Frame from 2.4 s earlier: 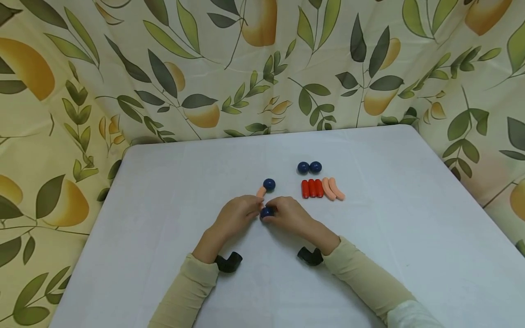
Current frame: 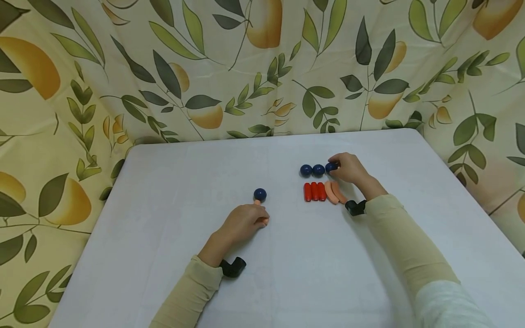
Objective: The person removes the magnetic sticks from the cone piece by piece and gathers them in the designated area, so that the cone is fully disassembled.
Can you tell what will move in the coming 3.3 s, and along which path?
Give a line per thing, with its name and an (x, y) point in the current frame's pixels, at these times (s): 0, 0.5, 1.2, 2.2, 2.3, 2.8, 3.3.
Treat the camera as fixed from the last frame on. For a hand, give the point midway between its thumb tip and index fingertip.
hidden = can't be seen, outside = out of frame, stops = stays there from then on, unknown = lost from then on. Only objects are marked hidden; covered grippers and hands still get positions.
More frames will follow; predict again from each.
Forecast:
dark blue magnetic ball: (260, 195) (260, 195) (262, 200) (261, 198) (262, 198) (269, 185) (284, 176)
curved peach magnetic stick: (259, 209) (258, 209) (264, 215) (264, 215) (265, 215) (292, 211) (331, 190)
left hand: (276, 223) (276, 223) (285, 223) (272, 196) (272, 194) (280, 183) (295, 173)
right hand: (339, 167) (338, 165) (304, 187) (277, 219) (279, 220) (306, 214) (344, 192)

